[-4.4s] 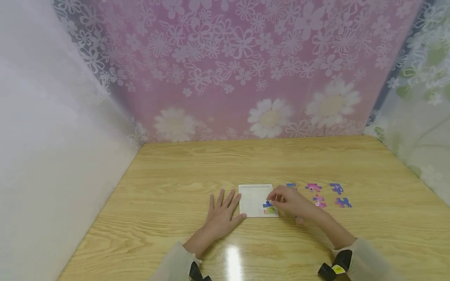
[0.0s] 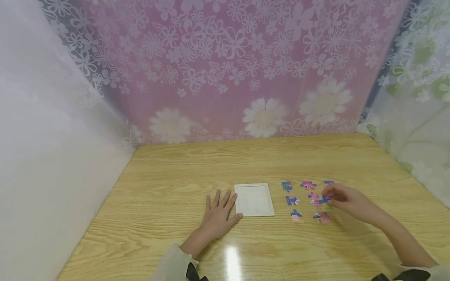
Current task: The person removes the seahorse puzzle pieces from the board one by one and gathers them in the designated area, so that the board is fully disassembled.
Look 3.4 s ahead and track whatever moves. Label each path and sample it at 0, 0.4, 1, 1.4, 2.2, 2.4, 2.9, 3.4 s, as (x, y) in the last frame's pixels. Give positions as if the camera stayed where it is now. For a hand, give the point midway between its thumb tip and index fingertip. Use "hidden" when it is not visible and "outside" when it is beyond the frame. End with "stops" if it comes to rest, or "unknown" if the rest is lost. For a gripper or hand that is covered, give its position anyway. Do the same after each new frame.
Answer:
blue, green and yellow puzzle piece: (324, 204) (335, 208) (346, 214) stops
right hand: (329, 197) (338, 201) (350, 205) stops

